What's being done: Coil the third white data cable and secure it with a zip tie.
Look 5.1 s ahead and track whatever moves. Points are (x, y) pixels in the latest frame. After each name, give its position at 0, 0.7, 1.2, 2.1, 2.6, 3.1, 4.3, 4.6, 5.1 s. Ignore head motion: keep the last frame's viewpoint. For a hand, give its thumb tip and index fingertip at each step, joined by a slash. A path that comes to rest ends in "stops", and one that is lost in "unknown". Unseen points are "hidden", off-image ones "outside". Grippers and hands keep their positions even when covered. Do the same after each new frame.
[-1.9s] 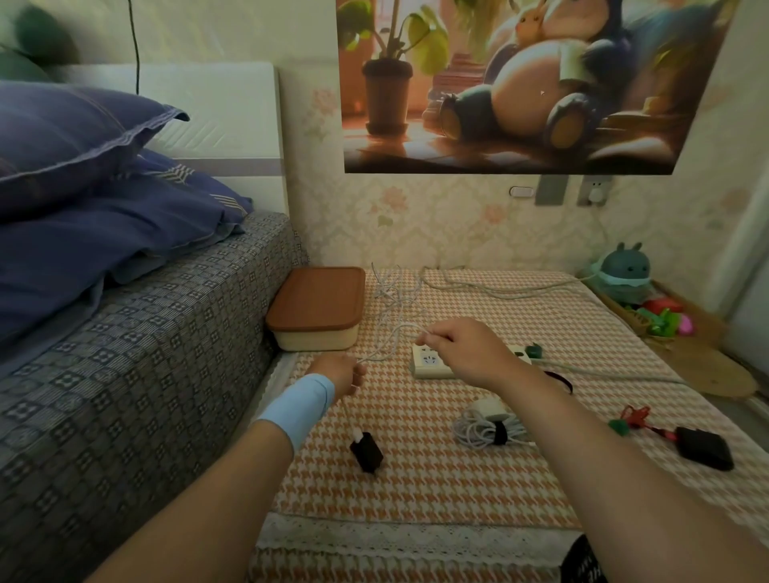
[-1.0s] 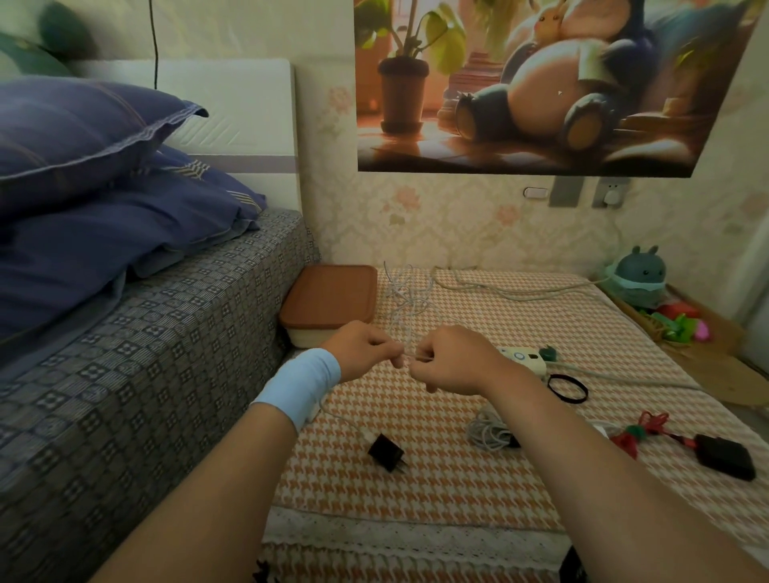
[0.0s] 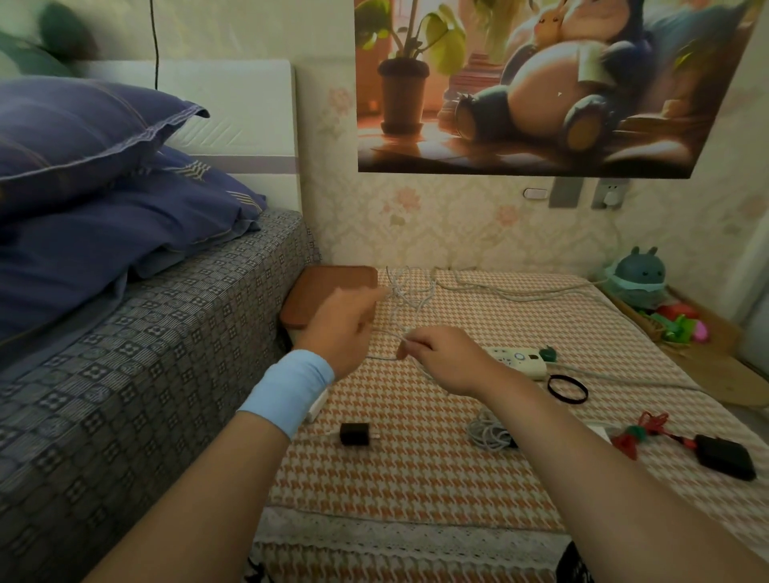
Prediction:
white data cable with black charger plug: (387, 333) (365, 306) (405, 328) (391, 315) (378, 314) (407, 338) (382, 315) (394, 338) (404, 332)
left hand: (367, 320)/(389, 286) (292, 271)/(289, 292) (400, 337)/(411, 330) (340, 266)/(339, 285) (318, 276)/(317, 299) (404, 327)/(397, 348) (301, 276)/(291, 294) (376, 313)/(393, 303) (416, 327)/(382, 346)
right hand: (404, 340)/(397, 360) (432, 345)/(444, 379) (406, 326)/(406, 348) (422, 371)/(426, 379) (418, 359)/(421, 394) (402, 334)/(412, 363) (415, 350)/(427, 386) (407, 337)/(397, 361) (403, 355)/(395, 374)

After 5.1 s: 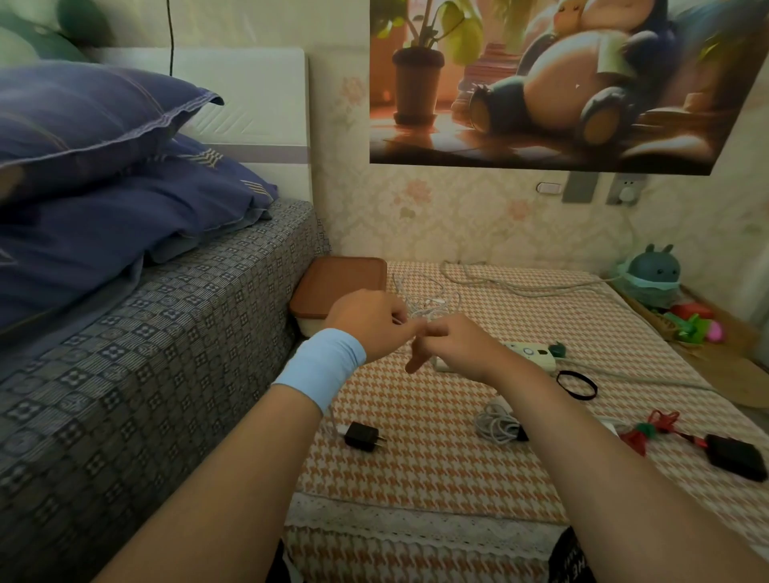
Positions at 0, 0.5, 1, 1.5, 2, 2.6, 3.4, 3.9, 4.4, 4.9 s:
white data cable with black charger plug: (415, 322) (410, 292) (389, 266) (403, 338) (398, 348) (400, 306) (406, 308) (408, 293) (386, 286) (405, 295)
left hand: (426, 317)/(392, 335) (376, 254)/(357, 277) (329, 259)/(321, 279) (336, 339)/(366, 351) (343, 324)/(361, 309) (386, 270)/(366, 304) (405, 305)/(407, 303) (380, 279)/(393, 291) (372, 264)/(353, 289) (376, 272)/(362, 297)
right hand: (413, 344)/(404, 363) (425, 335)/(418, 347) (423, 334)/(420, 350) (440, 311)/(426, 326) (432, 329)/(430, 359) (415, 345)/(430, 359) (407, 312)/(407, 319) (420, 323)/(424, 309) (430, 309)/(441, 274) (399, 304)/(410, 325)

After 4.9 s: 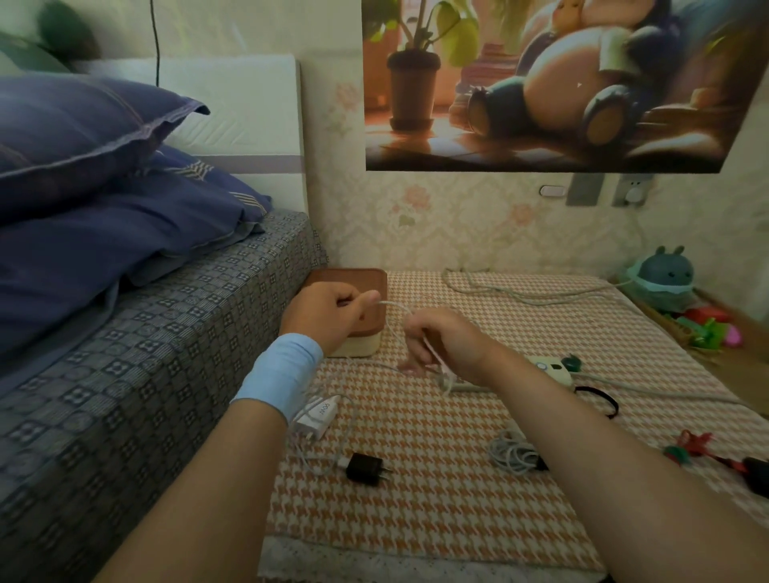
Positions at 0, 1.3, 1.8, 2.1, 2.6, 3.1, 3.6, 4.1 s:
white data cable with black charger plug: (408, 315) (370, 340) (406, 362) (382, 367) (334, 413) (303, 462) (403, 350) (450, 324)
left hand: (376, 290)/(361, 318) (304, 289)/(294, 322) (406, 349)/(408, 367) (356, 320)/(341, 349) (316, 370)/(304, 394) (299, 420)/(288, 425) (383, 340)/(383, 353) (389, 280)/(414, 322)
right hand: (402, 325)/(415, 349) (423, 383)/(433, 406) (401, 361)/(398, 382) (439, 372)/(413, 371) (384, 413)/(377, 436) (332, 485)/(365, 477) (418, 371)/(425, 397) (509, 319)/(486, 350)

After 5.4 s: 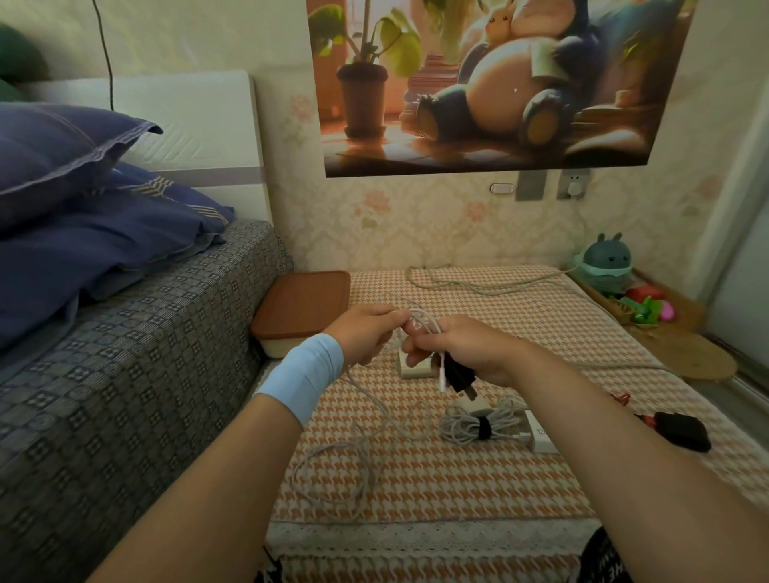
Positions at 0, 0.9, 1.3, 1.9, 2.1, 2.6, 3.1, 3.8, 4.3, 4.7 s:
white data cable with black charger plug: (415, 325) (404, 285) (399, 291) (396, 322) (400, 335) (405, 351) (413, 330) (400, 333) (392, 341) (389, 348)
left hand: (406, 309)/(410, 332) (361, 281)/(373, 289) (357, 286)/(366, 299) (363, 279)/(369, 290) (361, 276)/(359, 291) (333, 295)/(331, 301) (423, 338)/(419, 338) (372, 300)/(388, 315) (348, 301)/(362, 311) (347, 284)/(363, 296)
right hand: (411, 339)/(405, 353) (401, 326)/(438, 319) (432, 357)/(408, 336) (377, 400)/(383, 407) (401, 387)/(413, 403) (420, 332)/(408, 346) (425, 308)/(416, 309) (388, 331)/(390, 337) (382, 340)/(391, 360) (369, 374)/(372, 386)

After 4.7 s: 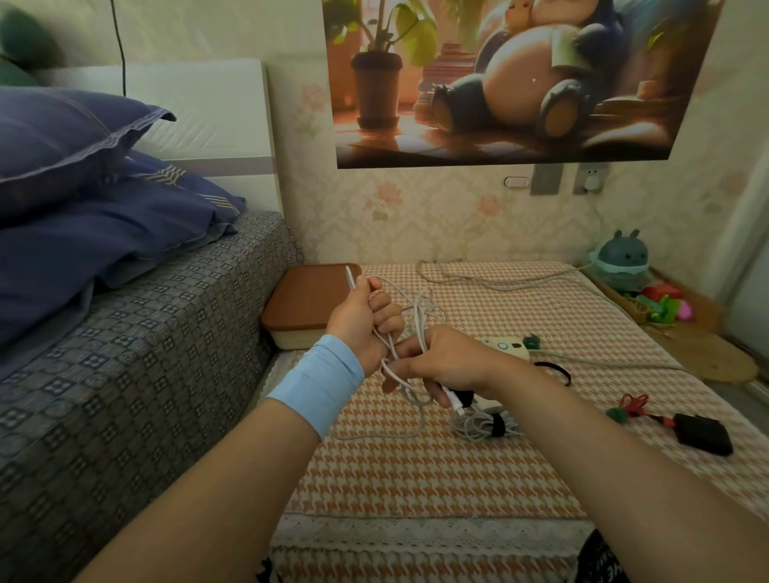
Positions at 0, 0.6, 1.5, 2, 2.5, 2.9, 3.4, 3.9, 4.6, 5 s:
white data cable with black charger plug: (405, 343) (434, 330) (429, 331) (434, 342) (414, 330) (390, 356) (389, 346) (410, 333) (398, 340) (411, 335)
left hand: (363, 277)/(379, 289) (435, 323)/(426, 324) (412, 300)/(424, 324) (432, 359)/(438, 377) (393, 319)/(393, 322) (358, 299)/(358, 302) (356, 276)/(366, 292) (408, 330)/(402, 325) (346, 290)/(362, 308) (388, 294)/(404, 318)
right hand: (385, 368)/(388, 381) (426, 337)/(427, 346) (422, 303)/(422, 319) (433, 298)/(435, 313) (401, 355)/(409, 357) (405, 387)/(399, 372) (378, 362)/(381, 379) (400, 347)/(415, 358) (410, 338)/(403, 356) (406, 341)/(406, 356)

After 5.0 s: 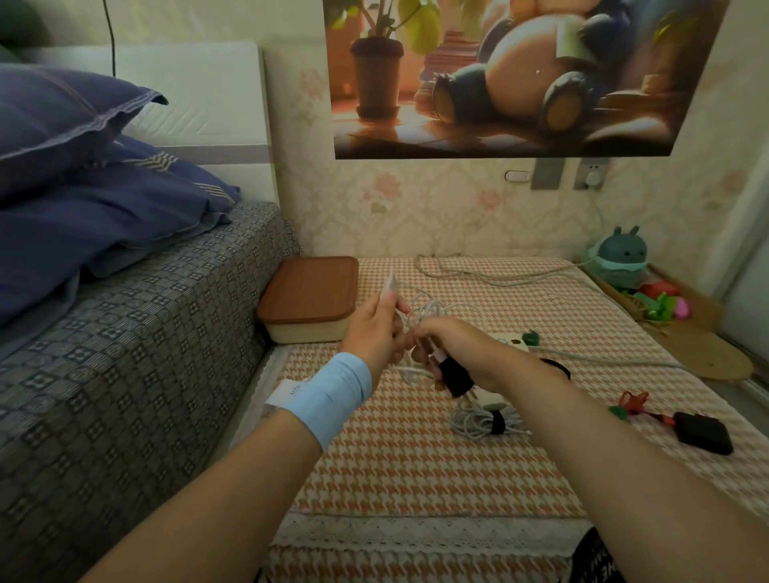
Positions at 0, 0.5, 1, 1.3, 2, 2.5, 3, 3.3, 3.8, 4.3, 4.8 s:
white data cable with black charger plug: (412, 331) (409, 354) (406, 358) (416, 340) (414, 337) (399, 346) (412, 341) (405, 339) (401, 323) (416, 331) (410, 326)
left hand: (389, 288)/(405, 313) (408, 303)/(429, 312) (415, 315)/(396, 310) (425, 356)/(416, 357) (420, 339)/(393, 360) (373, 289)/(369, 314) (390, 283)/(384, 320) (372, 262)/(381, 305) (358, 250)/(409, 289) (392, 299)/(393, 306) (383, 251)/(361, 290)
right hand: (407, 336)/(407, 352) (404, 395)/(404, 408) (427, 395)/(429, 386) (425, 330)/(436, 347) (438, 341)/(438, 350) (427, 338)/(432, 359) (410, 355)/(407, 350) (387, 383)/(392, 382) (383, 350)/(398, 370) (406, 389)/(432, 386) (399, 381)/(411, 398)

